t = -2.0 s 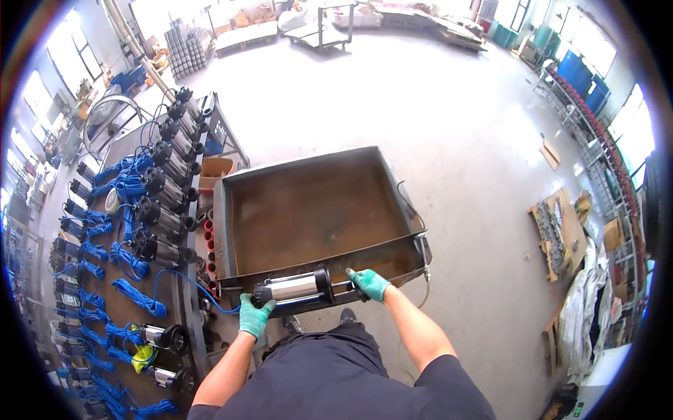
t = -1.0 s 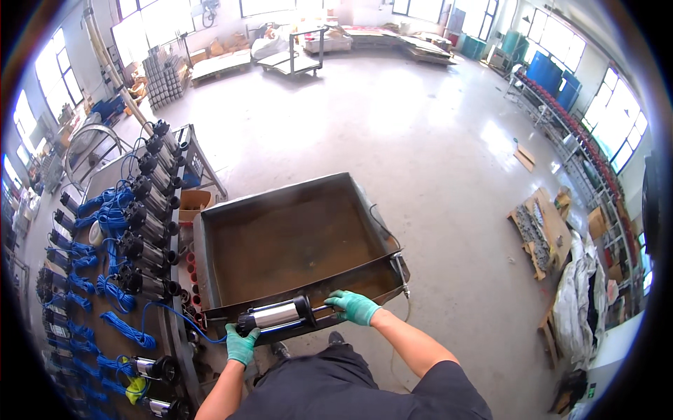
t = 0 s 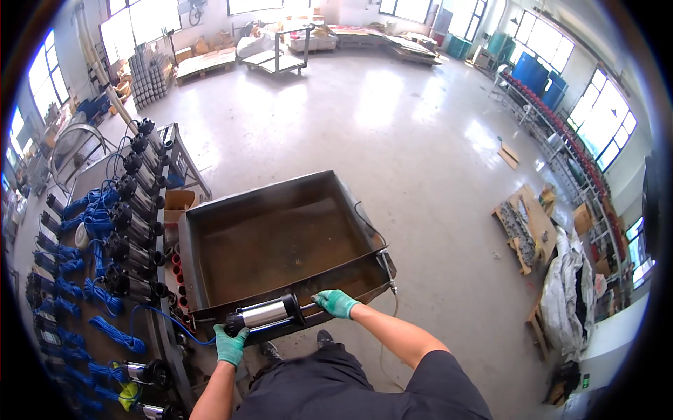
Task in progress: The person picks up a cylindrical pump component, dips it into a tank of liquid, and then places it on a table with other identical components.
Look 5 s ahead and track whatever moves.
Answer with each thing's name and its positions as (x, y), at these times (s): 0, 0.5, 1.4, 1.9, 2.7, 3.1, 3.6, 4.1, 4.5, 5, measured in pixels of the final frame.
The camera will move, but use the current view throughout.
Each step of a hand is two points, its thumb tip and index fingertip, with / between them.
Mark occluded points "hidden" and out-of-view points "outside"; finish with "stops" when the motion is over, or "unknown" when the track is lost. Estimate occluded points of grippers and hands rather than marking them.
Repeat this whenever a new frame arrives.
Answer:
metal air nozzle with hose: (387, 272) (387, 272) (371, 305) (348, 320) (349, 319) (388, 266) (396, 274) (385, 272) stops
metal test rod with T-handle: hidden hidden (204, 319) (204, 319) (204, 319) (204, 319) (204, 319) (212, 318) (214, 324) (225, 328)
left hand: (247, 329)/(230, 324) (247, 328)/(228, 323) (248, 328)/(230, 323) (249, 332)/(230, 328) (251, 330)/(230, 326) (248, 333)/(229, 329) (246, 328)/(231, 325) (207, 326)/(204, 316) (207, 325)/(208, 323) (215, 323)/(222, 329)
right hand: (312, 299)/(318, 304) (338, 283)/(344, 273) (351, 280)/(352, 280) (336, 292)/(330, 294) (337, 290)/(333, 294) (386, 264)/(389, 255) (385, 246)/(391, 239) (278, 294)/(283, 291) stops

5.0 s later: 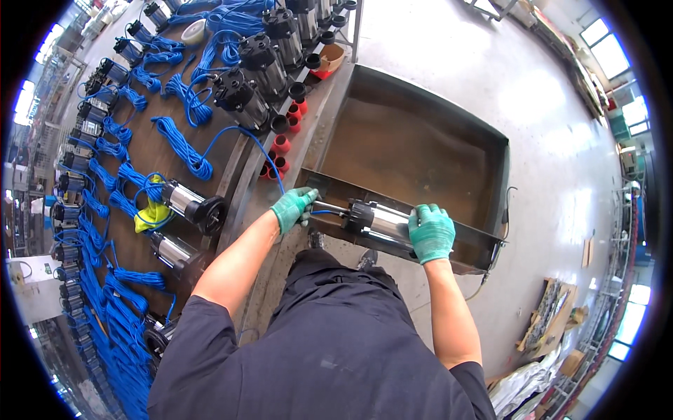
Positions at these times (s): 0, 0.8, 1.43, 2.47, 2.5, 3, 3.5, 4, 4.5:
steel and black pump with blue cable: (389, 225) (388, 224) (378, 223) (377, 219) (377, 219) (368, 215) (372, 217) stops
metal test rod with T-handle: (329, 206) (326, 207) (327, 207) (321, 202) (321, 202) (312, 200) (323, 201) (326, 203) (320, 204)
left hand: (317, 192)/(318, 202) (322, 212)/(322, 198) (309, 192)/(319, 192) (309, 199)/(309, 196) (308, 197)/(307, 197) (305, 192)/(296, 188) (310, 198)/(310, 193) (314, 207)/(310, 210) (306, 214)/(310, 207)
right hand: (416, 212)/(420, 212) (415, 212)/(420, 213) (408, 213)/(412, 214) (407, 210)/(411, 211) (407, 210)/(411, 211) (402, 207)/(404, 207) (406, 211)/(408, 211) stops

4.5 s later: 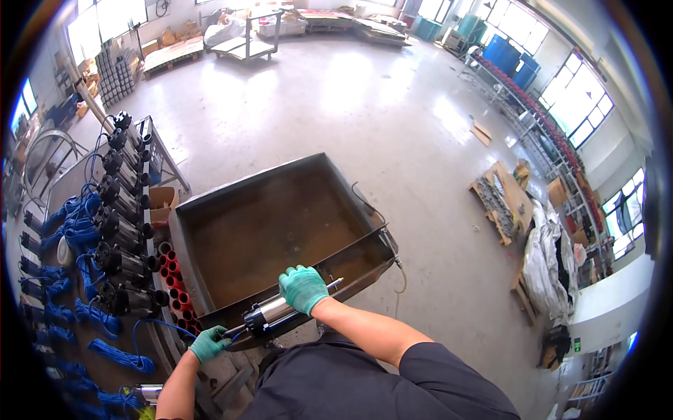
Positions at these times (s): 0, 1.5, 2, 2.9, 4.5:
steel and black pump with blue cable: (279, 308) (281, 308) (283, 304) (287, 304) (304, 304)
metal air nozzle with hose: (392, 248) (392, 248) (396, 247) (220, 361) (219, 358)
left hand: (234, 343)/(233, 336) (225, 334)/(225, 320) (210, 333)/(195, 321) (186, 328)/(201, 335) (205, 321)/(215, 332)
right hand: (286, 284)/(289, 283) (287, 285)/(291, 283) (403, 255)/(409, 254) (296, 296)/(292, 285) (299, 275)/(298, 274)

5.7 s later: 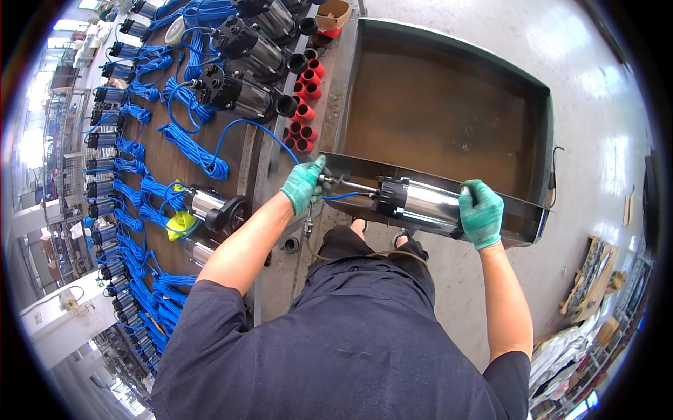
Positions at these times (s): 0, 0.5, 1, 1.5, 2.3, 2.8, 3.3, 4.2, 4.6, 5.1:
steel and black pump with blue cable: (429, 204) (430, 205) (428, 206) (421, 201) (404, 191) (419, 198) (440, 202) (453, 139) (442, 134) (442, 137)
metal air nozzle with hose: (310, 209) (309, 210) (308, 211) (310, 207) (531, 233) (541, 224) stops
left hand: (323, 154)/(326, 173) (326, 156)/(328, 173) (328, 159)/(330, 175) (312, 153)/(320, 163) (368, 204)/(370, 198) (335, 205)/(327, 189) (328, 198)/(314, 193) (375, 132)/(363, 144) (371, 134)/(361, 145) (366, 132)/(355, 144)
right hand: (467, 188)/(467, 185) (468, 187)/(467, 185) (468, 188)/(466, 186) (462, 192)/(464, 187) (521, 252)/(523, 253) (513, 220)/(520, 206) (489, 202)/(486, 201) (481, 138)/(483, 123) (470, 136)/(473, 126) (529, 171)/(530, 170)

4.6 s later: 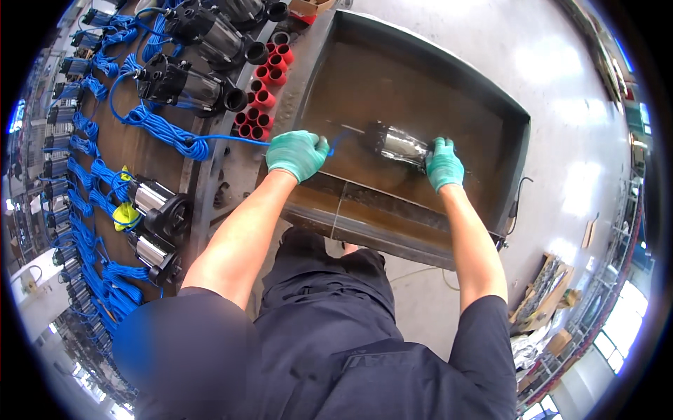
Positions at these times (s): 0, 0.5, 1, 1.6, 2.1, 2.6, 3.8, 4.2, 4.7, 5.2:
left hand: (324, 139)/(311, 149) (318, 137)/(305, 147) (312, 135)/(298, 144) (309, 135)/(296, 141) (309, 135)/(295, 142) (309, 135)/(295, 142) (309, 135)/(296, 142) (307, 134)/(294, 141) (403, 156)/(395, 146) (421, 155)/(416, 151)
right hand: (433, 151)/(438, 141) (490, 196)/(491, 194) (489, 191)/(487, 196) (488, 191)/(486, 197) unknown

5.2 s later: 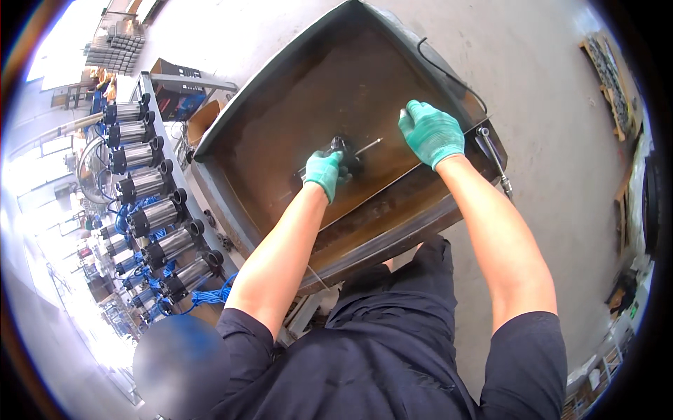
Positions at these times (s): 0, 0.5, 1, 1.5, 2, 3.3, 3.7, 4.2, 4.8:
steel and black pump with blue cable: (329, 165) (326, 174) (329, 177) (324, 177) (276, 235) (333, 270) stops
thin metal test rod: (369, 146) (369, 146) (369, 146) (369, 146) (342, 196) (412, 202) (427, 194) (432, 192) (423, 193)
metal test rod with T-handle: (279, 203) (279, 203) (279, 203) (279, 203) (279, 203) (300, 263) (307, 255) (309, 254) (313, 253)
left hand: (342, 153)/(337, 154) (329, 170)/(325, 173) (333, 173)/(325, 180) (319, 177)/(313, 185) (290, 232)/(279, 252) (288, 284)/(279, 270) (283, 264)/(290, 267) (286, 265)/(296, 266) (285, 263)/(296, 266)
right hand: (406, 111)/(415, 114) (404, 110)/(413, 113) (404, 110)/(412, 113) (401, 110)/(411, 113) (347, 201)/(358, 193) (411, 221)/(409, 212) (420, 206)/(421, 195) (426, 213)/(426, 206) (418, 206)/(415, 205)

